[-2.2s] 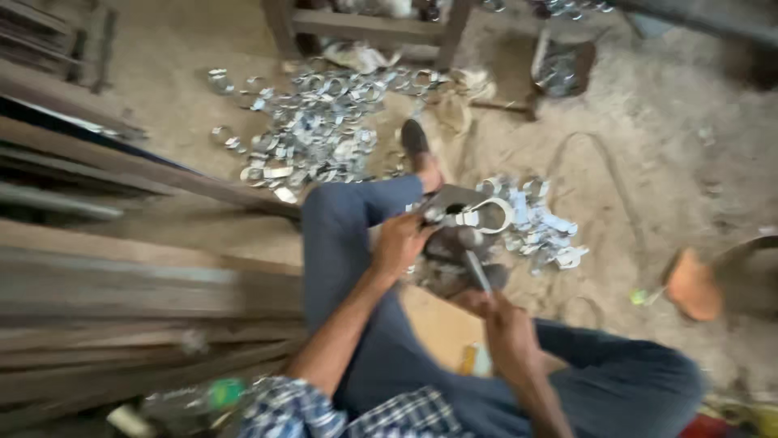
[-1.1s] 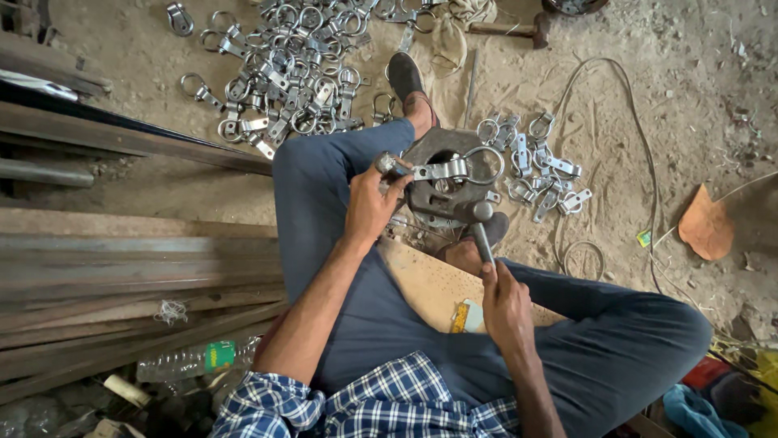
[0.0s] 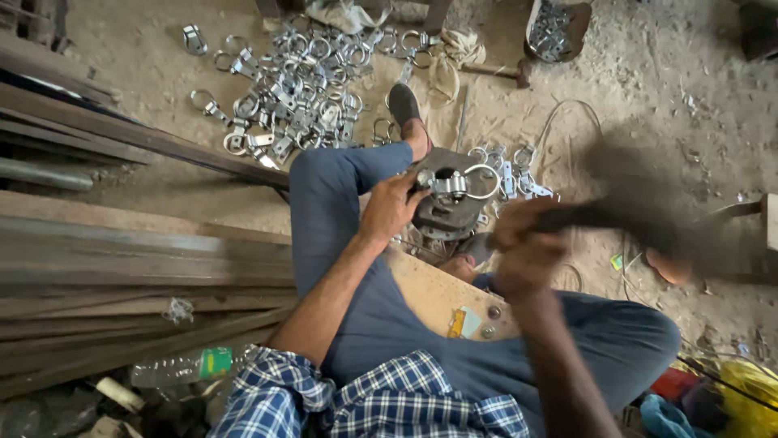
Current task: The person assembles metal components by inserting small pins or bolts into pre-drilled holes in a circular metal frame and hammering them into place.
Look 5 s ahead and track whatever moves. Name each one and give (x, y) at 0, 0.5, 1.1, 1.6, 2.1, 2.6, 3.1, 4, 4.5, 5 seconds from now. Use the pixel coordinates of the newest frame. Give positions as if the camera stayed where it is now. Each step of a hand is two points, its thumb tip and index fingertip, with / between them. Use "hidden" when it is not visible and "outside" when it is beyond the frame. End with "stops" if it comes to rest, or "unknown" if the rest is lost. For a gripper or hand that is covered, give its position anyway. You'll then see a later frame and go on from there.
metal hammer: (602, 217) (474, 236) (466, 238) (473, 250) (479, 246) (478, 245) (476, 244) (486, 234) (487, 236) (471, 216)
steel punch: (424, 180) (414, 173) (396, 137) (414, 148) (391, 163) (405, 176) (406, 180) (423, 194) (384, 169) (374, 170)
steel strap with ring: (459, 185) (459, 185) (459, 185) (459, 185) (459, 185) (459, 185) (459, 185) (459, 185) (459, 185) (438, 173)
left hand: (428, 191)/(424, 173) (427, 184)/(419, 174) (404, 125)/(409, 135) (420, 142)/(434, 148) (407, 169)/(406, 164) (422, 184)/(416, 176) (422, 186)/(419, 179) (429, 201)/(427, 183) (384, 161)/(396, 167) (373, 159)/(380, 171)
right hand: (497, 225)/(486, 232) (476, 260)/(478, 264) (470, 268)/(480, 263) (481, 272)/(481, 282) (485, 269)/(484, 278) (484, 267)/(481, 276) (482, 266)/(481, 271) (490, 256)/(497, 245) (495, 260)/(491, 271) (482, 236)/(489, 243)

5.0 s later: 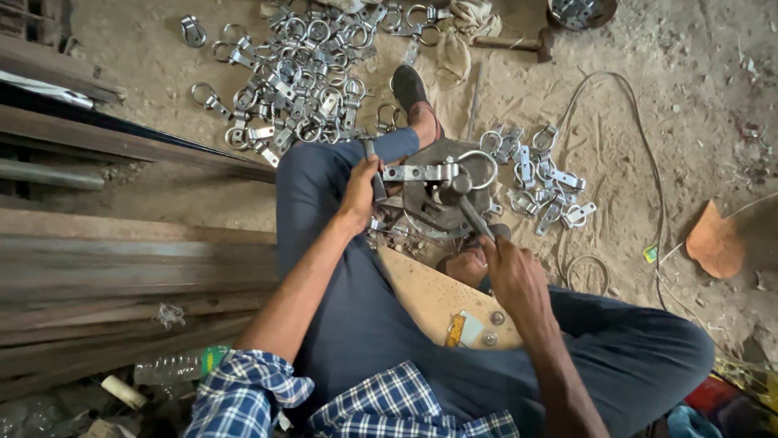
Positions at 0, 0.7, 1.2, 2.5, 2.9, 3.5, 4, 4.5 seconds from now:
metal hammer: (475, 219) (469, 224) (482, 233) (521, 270) (547, 290) (503, 278) (508, 281) (491, 284)
steel punch: (374, 169) (372, 161) (379, 171) (398, 177) (398, 176) (397, 173) (395, 172) (386, 172)
steel strap with ring: (440, 172) (442, 170) (449, 179) (459, 190) (464, 190) (464, 188) (462, 187) (455, 187)
left hand: (373, 157)/(381, 169) (394, 163)/(385, 163) (402, 176)/(396, 179) (424, 203)/(410, 180) (425, 205)/(405, 186) (425, 202)/(405, 185) (423, 202)/(412, 178) (420, 194)/(409, 170)
right hand: (486, 241)/(496, 248) (474, 241)/(493, 246) (491, 254)/(506, 251) (530, 278)/(505, 295) (551, 282)/(535, 285) (509, 279)/(496, 287) (516, 273)/(503, 280) (500, 286)/(485, 297)

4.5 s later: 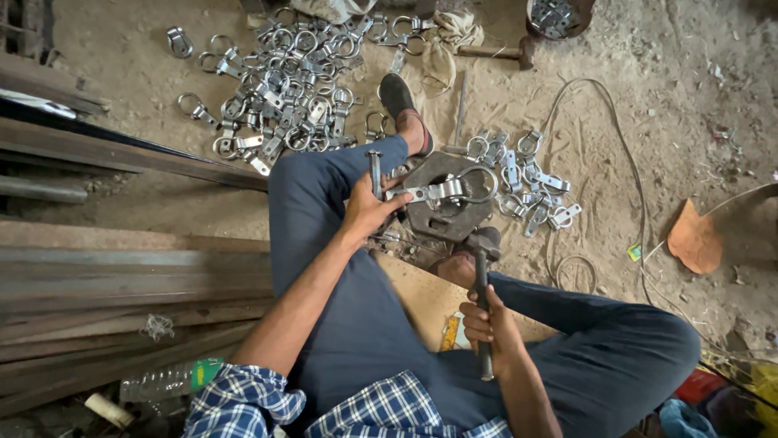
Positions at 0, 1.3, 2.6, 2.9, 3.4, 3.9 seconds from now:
metal hammer: (481, 286) (502, 286) (473, 242) (479, 252) (521, 258) (554, 285)
steel punch: (376, 175) (396, 188) (415, 198) (416, 194) (401, 259) (416, 324)
steel strap with ring: (445, 190) (462, 187) (443, 206) stops
left hand: (409, 197)/(398, 173) (411, 197)/(406, 185) (427, 204)/(420, 193) (424, 200)/(420, 186) (413, 270)/(410, 252) (463, 270)/(457, 252)
right hand: (490, 288)/(476, 300) (508, 284)/(493, 297) (478, 275)/(491, 251) (484, 288)/(497, 271) (529, 282)/(509, 300) (562, 295)/(534, 305)

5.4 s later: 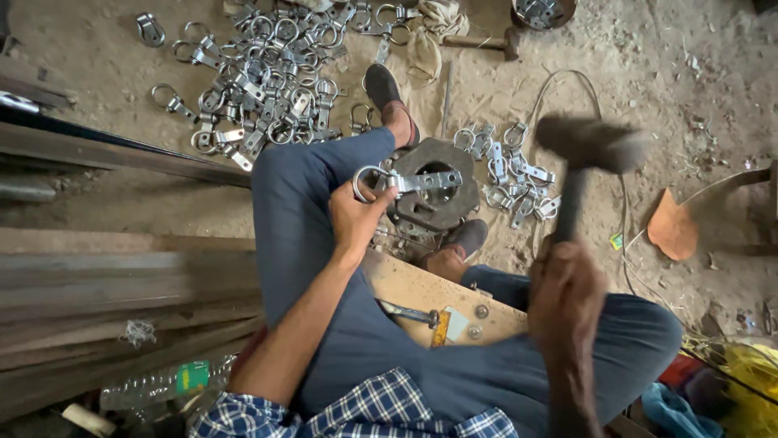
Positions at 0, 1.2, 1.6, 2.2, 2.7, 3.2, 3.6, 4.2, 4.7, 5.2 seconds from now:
metal hammer: (570, 204) (447, 211) (518, 204) (499, 255) (499, 258) (581, 147) (511, 174) (514, 193) (513, 242) (551, 205)
steel strap with ring: (405, 184) (402, 181) (416, 186) (408, 209) (412, 193) (385, 168) (364, 169) (398, 170) (405, 179) (404, 182)
left hand: (394, 190)/(374, 201) (397, 190)/(384, 193) (400, 191)/(366, 164) (384, 187)/(376, 199) (392, 180)/(396, 198) (346, 161)/(365, 157) (325, 165)/(348, 162) (352, 163)/(367, 174) (362, 170)/(374, 181) (391, 188)/(374, 193)
right hand: (569, 251)/(540, 267) (460, 250)/(462, 253) (529, 234)/(509, 259) (509, 283)/(490, 304) (507, 283)/(489, 304) (594, 162)/(572, 191) (516, 167)/(524, 191) (524, 186)/(515, 210) (517, 250)/(497, 267) (546, 254)/(528, 271)

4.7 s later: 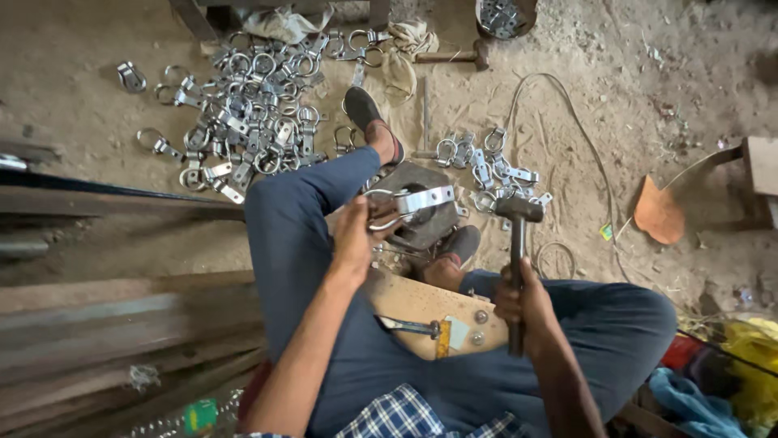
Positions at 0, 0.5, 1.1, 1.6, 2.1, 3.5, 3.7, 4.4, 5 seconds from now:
metal hammer: (518, 252) (551, 214) (545, 195) (468, 223) (523, 265) (505, 269) (500, 251) (474, 232) (552, 203)
steel strap with ring: (410, 202) (408, 205) (407, 206) (401, 203) (413, 198) (409, 217) (411, 217) (406, 218) (413, 214)
left hand: (365, 196)/(378, 205) (395, 210)/(379, 216) (396, 211)/(384, 215) (397, 212)/(385, 215) (390, 204)/(385, 199) (364, 255)/(376, 242) (360, 251)/(374, 237) (360, 252)/(377, 231) (360, 250)/(378, 231)
right hand: (523, 259)/(505, 278) (552, 261)/(536, 279) (545, 234)/(529, 254) (484, 253)/(485, 256) (531, 292)/(515, 316) (518, 296)/(505, 323) (514, 280)/(508, 302) (483, 266)/(486, 272) (531, 241)/(520, 248)

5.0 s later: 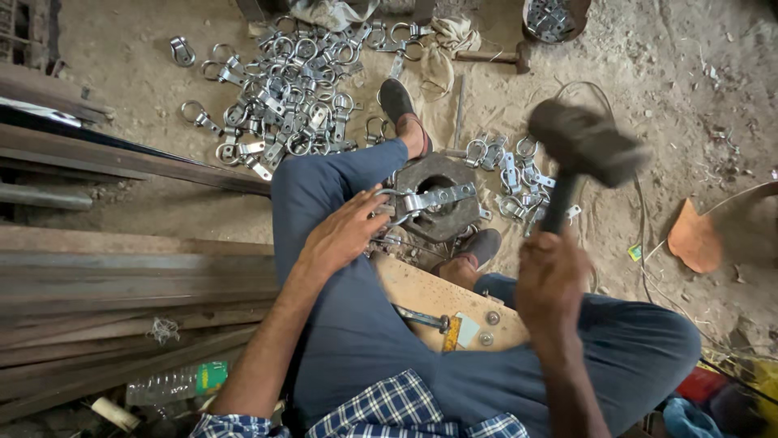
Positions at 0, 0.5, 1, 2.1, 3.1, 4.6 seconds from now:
metal hammer: (562, 198) (475, 242) (492, 246) (493, 252) (495, 250) (539, 209)
steel strap with ring: (422, 201) (418, 202) (415, 182) (438, 170) (430, 190) (436, 202)
left hand: (367, 231)/(386, 215) (384, 221)/(393, 208) (379, 181)/(385, 193) (421, 189)/(413, 172) (418, 198)/(406, 210) (422, 211)/(404, 217)
right hand: (536, 235)/(525, 242) (486, 272)/(484, 289) (502, 275)/(491, 296) (503, 279)/(488, 300) (505, 277)/(491, 298) (541, 247)/(533, 262)

